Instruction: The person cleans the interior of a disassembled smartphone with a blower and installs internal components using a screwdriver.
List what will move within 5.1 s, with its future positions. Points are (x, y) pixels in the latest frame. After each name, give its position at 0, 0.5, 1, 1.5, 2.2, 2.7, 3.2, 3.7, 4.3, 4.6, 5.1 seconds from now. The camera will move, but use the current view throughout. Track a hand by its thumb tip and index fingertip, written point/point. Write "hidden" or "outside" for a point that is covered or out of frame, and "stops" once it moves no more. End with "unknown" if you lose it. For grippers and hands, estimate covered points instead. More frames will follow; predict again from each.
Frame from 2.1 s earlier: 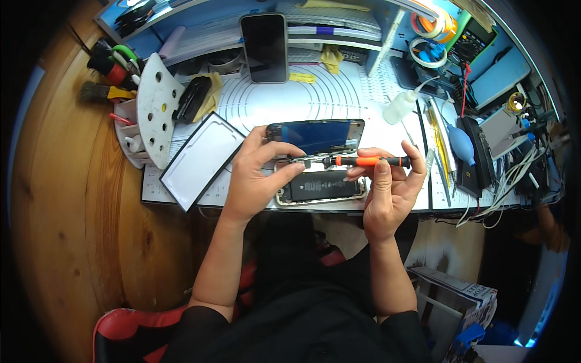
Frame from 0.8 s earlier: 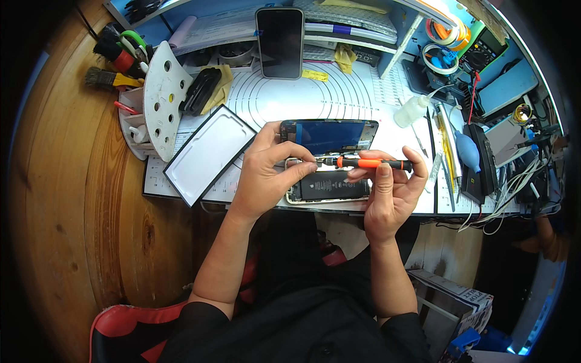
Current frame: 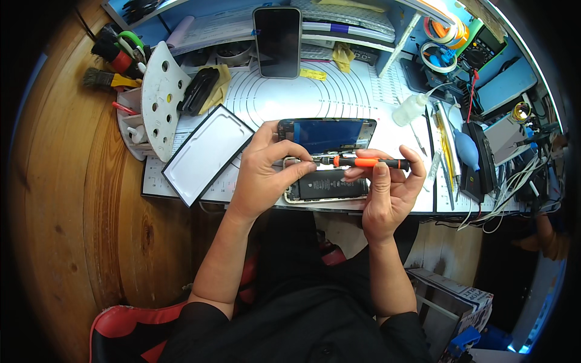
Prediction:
orange and black screwdriver: (364, 163) (363, 163) (379, 162) (387, 167) (380, 166) (372, 166) (363, 150) (362, 151) (368, 149) (365, 154) (363, 148)
left hand: (313, 169)/(309, 160) (313, 169)/(307, 160) (301, 164)/(301, 143) (292, 152)/(294, 115) stops

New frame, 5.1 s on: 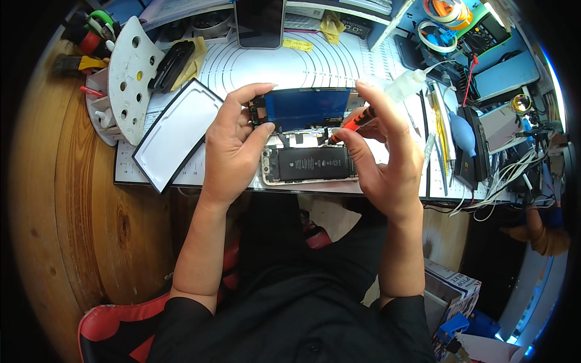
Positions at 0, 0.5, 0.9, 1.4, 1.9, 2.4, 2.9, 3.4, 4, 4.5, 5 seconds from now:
orange and black screwdriver: (354, 123) (362, 126) (361, 128) (362, 128) (353, 126) (350, 125) (354, 127) (376, 135) (371, 137) stops
right hand: (341, 134)/(353, 88) (350, 133)/(373, 88) (351, 135)/(372, 91) (353, 135)/(371, 89) (343, 138)/(350, 85) (346, 136)/(343, 86) (341, 140)/(354, 90) (361, 141)/(407, 104) (355, 145)/(401, 107) (365, 145)/(415, 114) (359, 146)/(405, 112)

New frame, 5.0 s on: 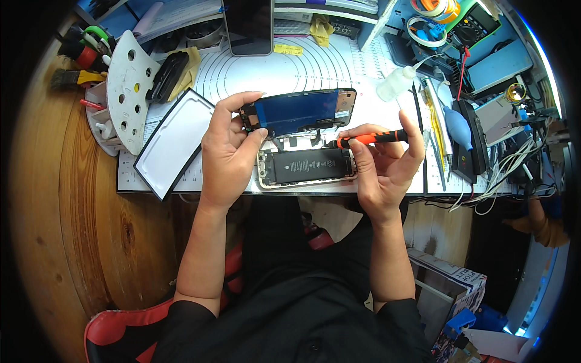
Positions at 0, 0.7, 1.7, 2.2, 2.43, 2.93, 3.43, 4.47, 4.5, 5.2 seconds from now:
orange and black screwdriver: (367, 139) (362, 129) (433, 147) (347, 131) (345, 132) (344, 132) (343, 132) (383, 125) (381, 124) (358, 122)
right hand: (352, 146)/(396, 110) (359, 137)/(392, 91) (429, 148)/(462, 147) (346, 138)/(388, 112) (344, 136)/(386, 110) (342, 137)/(384, 111) (341, 138)/(383, 112) (374, 128)/(427, 100) (371, 128)/(423, 100) (342, 127)/(380, 95)

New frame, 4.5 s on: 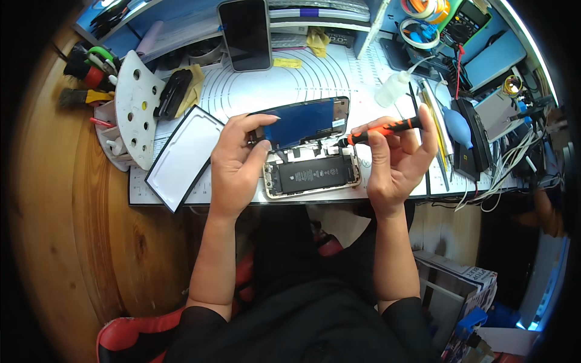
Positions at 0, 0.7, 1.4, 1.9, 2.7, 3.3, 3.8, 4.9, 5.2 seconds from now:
orange and black screwdriver: (379, 131) (356, 130) (337, 120) (344, 120) (330, 127) (334, 128) (332, 130) (334, 130) (377, 126)
left hand: (265, 144)/(272, 122) (263, 142)/(258, 101) (263, 142)/(258, 102) (263, 142)/(260, 102) (283, 152)/(279, 136) (282, 149)/(279, 143) (283, 151)/(278, 143) (283, 152)/(279, 141) (266, 144)/(271, 124)
right hand: (369, 136)/(417, 104) (341, 136)/(376, 102) (328, 128)/(326, 81) (331, 125)/(339, 79) (337, 124)/(365, 94) (340, 128)/(373, 97) (338, 130)/(370, 99) (334, 132)/(370, 98) (373, 125)/(419, 92)

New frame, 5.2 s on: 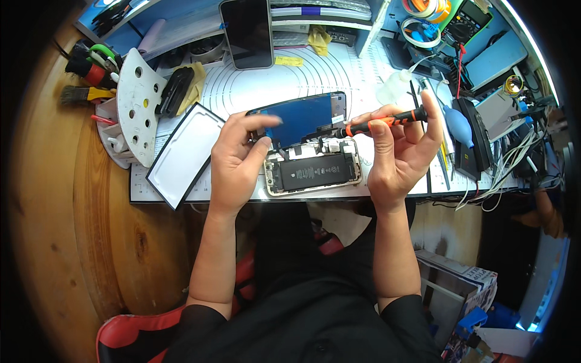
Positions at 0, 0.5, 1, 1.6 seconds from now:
orange and black screwdriver: (378, 123) (359, 125) (354, 125) (332, 116)
left hand: (268, 141)/(272, 122) (263, 139)/(256, 102) stops
right hand: (374, 123)/(420, 90) (345, 129)/(377, 93) (340, 128)/(367, 91) (327, 122)/(321, 81)

